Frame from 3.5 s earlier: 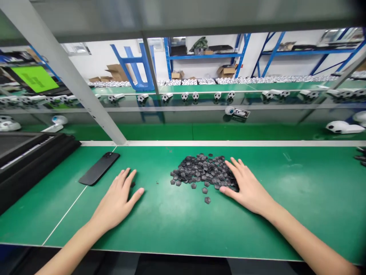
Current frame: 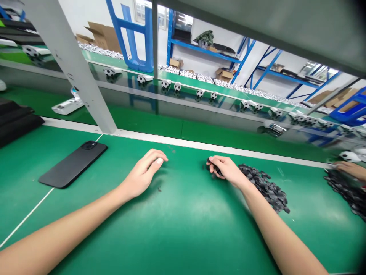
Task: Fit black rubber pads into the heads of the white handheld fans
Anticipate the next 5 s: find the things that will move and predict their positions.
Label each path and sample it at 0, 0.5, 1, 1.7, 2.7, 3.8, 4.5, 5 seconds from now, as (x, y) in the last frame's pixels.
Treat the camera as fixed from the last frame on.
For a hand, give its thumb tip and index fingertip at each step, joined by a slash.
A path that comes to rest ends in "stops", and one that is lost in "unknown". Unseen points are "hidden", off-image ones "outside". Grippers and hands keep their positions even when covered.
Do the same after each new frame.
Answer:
handful of black rubber pads: (216, 169) (214, 169) (227, 172) (219, 176) (220, 179) (216, 179) stops
white handheld fan: (70, 104) (70, 104) (70, 104) (70, 104) (70, 104) (154, 112) (176, 131) (163, 167)
left hand: (162, 159)/(168, 162) (165, 162)/(168, 166) (164, 162)/(167, 168) (165, 163)/(168, 170) (188, 188)/(187, 189) (162, 122)/(158, 111) (182, 127)/(178, 130) (159, 142)/(176, 153)
right hand: (209, 158)/(209, 168) (219, 160)/(221, 171) (232, 151)/(234, 165) (234, 153)/(208, 152) (209, 197)/(210, 196) (213, 162)/(210, 165) (193, 163)/(190, 162) (195, 156)/(191, 158)

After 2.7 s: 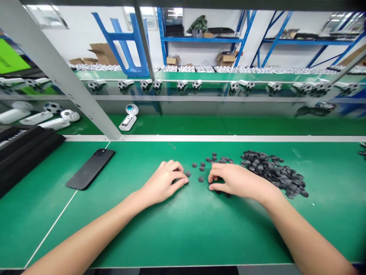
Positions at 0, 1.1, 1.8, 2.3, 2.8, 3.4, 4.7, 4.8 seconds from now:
white handheld fan: (129, 118) (150, 113) (170, 127) (154, 162) (130, 168) (154, 172) (141, 173) (144, 173)
black pentagonal rubber pad: hidden hidden hidden hidden hidden (177, 160) (183, 176) (183, 176)
left hand: (187, 180)/(188, 181) (160, 122)/(154, 111) (176, 123)/(175, 126) (151, 140)/(172, 149) (148, 145)/(153, 155) (166, 150)/(166, 146) (170, 160)/(171, 154) (170, 160)/(170, 153)
right hand: (210, 187)/(212, 185) (213, 152)/(211, 156) (193, 156)/(190, 155) (194, 149)/(191, 151) (193, 152)/(191, 154) (179, 161)/(173, 162) (184, 179)/(182, 177) (183, 178)/(183, 179)

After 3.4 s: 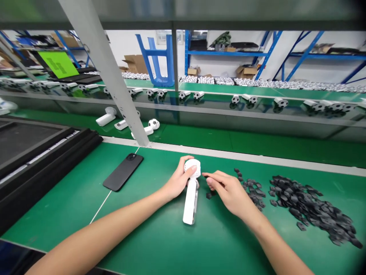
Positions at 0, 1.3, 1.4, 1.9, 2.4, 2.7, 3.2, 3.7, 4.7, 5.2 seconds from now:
white handheld fan: (192, 189) (182, 190) (185, 190) (194, 166) (198, 174) (200, 174) (202, 176) (199, 179) (195, 172) (198, 172)
black pentagonal rubber pad: (206, 176) (208, 193) (209, 193) (209, 188) (204, 182) (206, 180) hidden hidden hidden hidden
black pentagonal rubber pad: hidden hidden hidden hidden hidden hidden hidden (214, 192) (202, 186) (203, 185)
left hand: (196, 166)/(194, 160) (200, 176)/(198, 169) (201, 177)/(198, 168) (202, 177)/(198, 154) (202, 184)/(203, 160) (210, 195)/(203, 161) (214, 194)/(206, 166) (207, 191)/(201, 166) (209, 198)/(201, 168) (208, 195)/(202, 167)
right hand: (208, 178)/(200, 178) (210, 197)/(207, 194) (209, 196)/(209, 196) (211, 191)/(207, 190) (205, 183)/(206, 189) (203, 182)/(207, 187) (202, 184)/(206, 164) (215, 191)/(217, 192) (201, 189)/(208, 196) (203, 188)/(210, 195)

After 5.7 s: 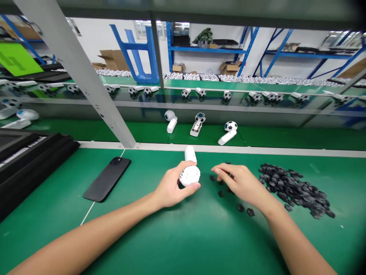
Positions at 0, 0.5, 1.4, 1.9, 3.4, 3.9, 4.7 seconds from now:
white handheld fan: (190, 170) (180, 161) (185, 162) (184, 166) (188, 162) (191, 169) (194, 150)
black pentagonal rubber pad: (212, 178) (212, 173) (196, 184) hidden hidden hidden hidden
black pentagonal rubber pad: hidden hidden hidden (218, 182) (204, 180) (195, 189) hidden
left hand: (198, 185)/(195, 167) (192, 168)/(189, 157) (203, 193)/(198, 176) (192, 179)/(192, 175) (195, 186)/(192, 167) (199, 196)/(197, 173) (197, 163)/(193, 157)
right hand: (217, 171)/(212, 176) (213, 171)/(211, 176) (193, 186)/(205, 194) (218, 181)/(218, 186) (206, 180)/(207, 184) (194, 186)/(199, 189) (208, 169)/(200, 173)

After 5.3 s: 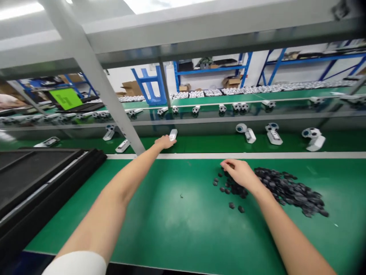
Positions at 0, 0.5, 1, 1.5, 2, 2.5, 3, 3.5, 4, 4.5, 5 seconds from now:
handful of black rubber pads: (232, 187) (235, 188) (231, 184) (233, 188) (236, 185) (238, 188) (235, 189) (231, 188) (235, 191) (239, 196) (228, 190)
white handheld fan: (172, 137) (271, 134) stops
black pentagonal rubber pad: hidden hidden hidden hidden hidden hidden hidden (212, 162) (208, 165) (205, 168) (205, 168)
left hand: (176, 137)/(172, 136) (211, 180)/(216, 179) (221, 172)/(225, 176) (230, 187)/(230, 183) (226, 177)/(225, 177) (237, 182)/(238, 180) (234, 169)/(233, 169) (211, 160)/(211, 163) (225, 175)/(228, 176) (248, 191)/(242, 185) (231, 155)/(230, 161)
right hand: (224, 164)/(222, 168) (226, 173)/(223, 175) (230, 183)/(227, 182) (236, 185)/(236, 187) (244, 165)/(245, 167) (245, 177)/(243, 175) (243, 181)/(242, 178) (244, 180)/(243, 181) (235, 172)/(235, 173) (244, 164)/(240, 166) (243, 158)/(238, 158)

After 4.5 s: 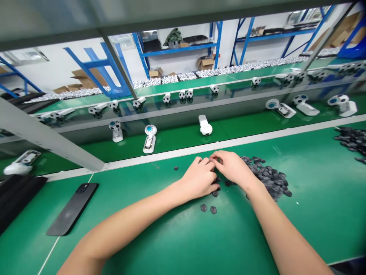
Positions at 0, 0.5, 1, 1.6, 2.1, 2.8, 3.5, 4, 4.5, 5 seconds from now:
handful of black rubber pads: (215, 187) (206, 183) stops
white handheld fan: (150, 139) (150, 139) (159, 130) (203, 170) outside (137, 231) (126, 199) (98, 215) (85, 206) (91, 207)
black pentagonal rubber pad: hidden (200, 154) (200, 163) (206, 151) (191, 175) (175, 190) hidden hidden hidden hidden
left hand: (219, 187)/(213, 182) (198, 152)/(199, 158) (178, 137)/(174, 131) (192, 171)/(199, 148) (193, 214)/(188, 178) (183, 195)/(172, 174) (157, 174)/(157, 169) (140, 170)/(151, 171) (151, 193)/(149, 171) (166, 199)/(157, 174)
right hand: (213, 159)/(210, 161) (210, 154)/(205, 154) (202, 162)/(201, 165) (211, 157)/(210, 156) (194, 177)/(196, 174) (176, 193)/(179, 194) (191, 171)/(187, 169) (171, 169)/(173, 171) (156, 192)/(159, 194) (158, 193)/(164, 199)

